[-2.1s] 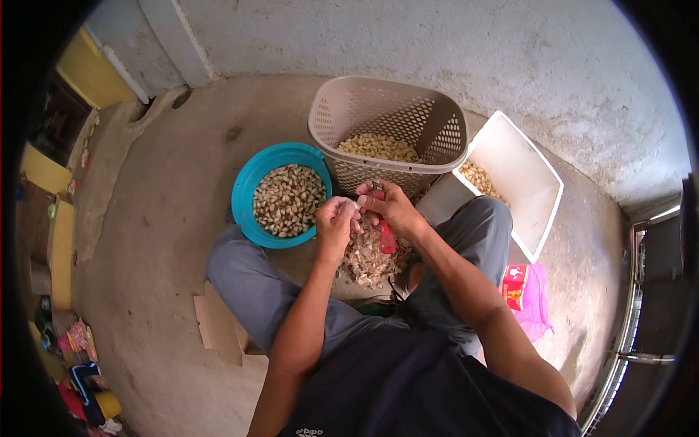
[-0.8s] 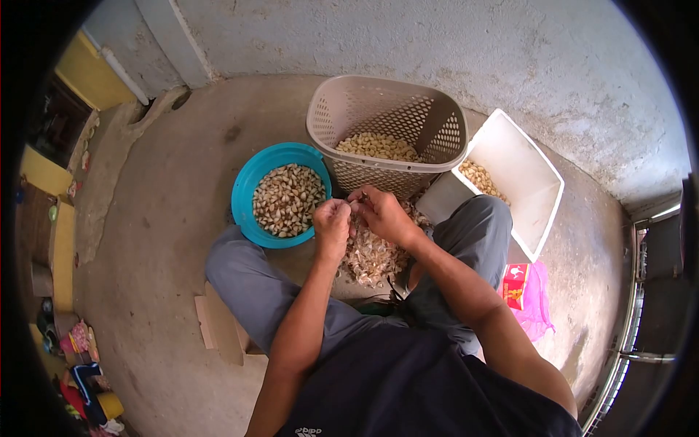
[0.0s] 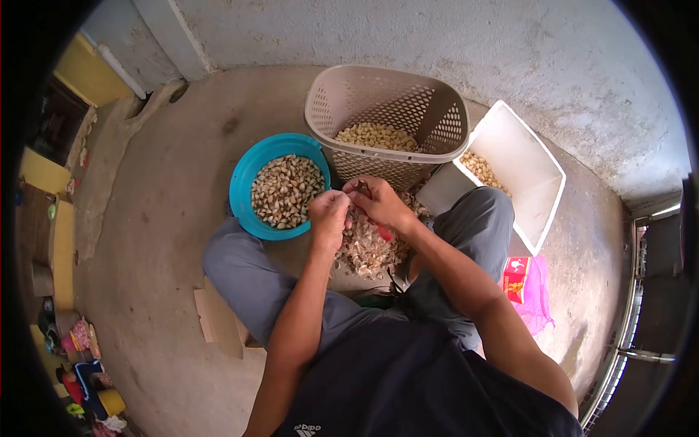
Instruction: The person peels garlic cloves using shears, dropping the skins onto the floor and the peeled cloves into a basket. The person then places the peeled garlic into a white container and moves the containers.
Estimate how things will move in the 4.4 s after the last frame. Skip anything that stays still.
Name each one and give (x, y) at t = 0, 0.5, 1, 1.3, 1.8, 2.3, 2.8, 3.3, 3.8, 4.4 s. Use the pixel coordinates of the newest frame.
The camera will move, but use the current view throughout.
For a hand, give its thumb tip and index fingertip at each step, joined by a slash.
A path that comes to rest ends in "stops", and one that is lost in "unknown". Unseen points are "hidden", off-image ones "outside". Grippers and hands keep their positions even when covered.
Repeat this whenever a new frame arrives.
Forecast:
red-handled cutting tool: (378, 222) (385, 207) (419, 183) (399, 199) (375, 216) (500, 159) (475, 163) stops
single garlic clove: (347, 196) (363, 182) (391, 140) hidden hidden hidden hidden hidden hidden hidden
left hand: (347, 195)/(349, 202) (348, 196)/(351, 202) (368, 217)/(372, 213) (374, 217)/(375, 194) (391, 221)/(396, 202) (370, 227)/(368, 209) (376, 218)/(370, 203) (306, 192)/(340, 181) (373, 206)/(367, 184) (372, 205)/(356, 192)
right hand: (350, 193)/(348, 195) (367, 176)/(366, 177) (403, 152)/(401, 143) (381, 177)/(378, 166) (362, 199)/(358, 192) (503, 140)/(495, 136) (478, 153)/(478, 151) (351, 232)/(345, 197) (370, 201)/(362, 198) (341, 213)/(338, 211)

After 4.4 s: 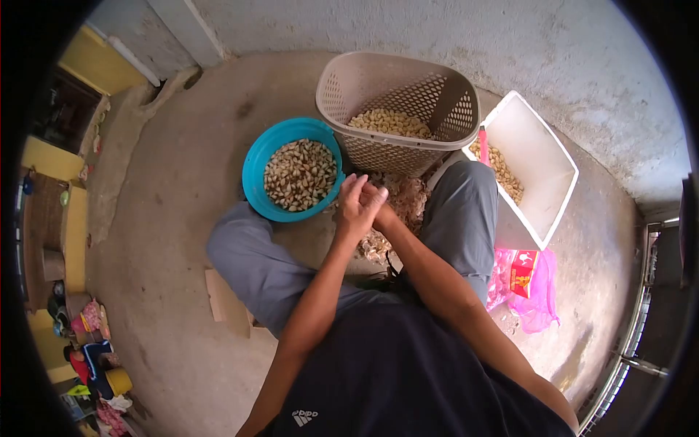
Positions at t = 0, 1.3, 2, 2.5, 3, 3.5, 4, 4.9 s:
white foam box: (520, 169) (520, 169) (520, 169) (517, 173) (517, 171) (526, 179) (531, 186) (541, 193)
left hand: (378, 189)/(364, 176) (356, 163)/(344, 144) (335, 185)/(328, 181) (440, 167)/(436, 164) (469, 167)/(467, 175) (479, 180)/(480, 199) (450, 180)/(447, 191) (392, 261)/(389, 246)
right hand: (349, 196)/(346, 194) (510, 221)/(517, 206) (490, 157)/(499, 138) (544, 223)/(555, 222) (546, 225)/(557, 217) (565, 223)/(574, 215) (569, 232)/(584, 224) (539, 224)/(545, 220)

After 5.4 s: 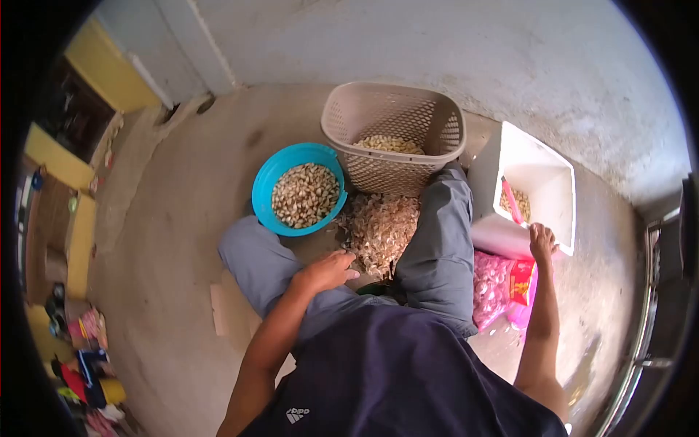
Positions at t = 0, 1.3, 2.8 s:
handful of garlic cloves: hidden (302, 197) (318, 171)
left hand: (357, 276)/(354, 260) (309, 193)/(299, 183) (301, 154)/(320, 157)
right hand: (531, 227)/(535, 226) (534, 227)/(537, 231) (501, 192)/(505, 190)

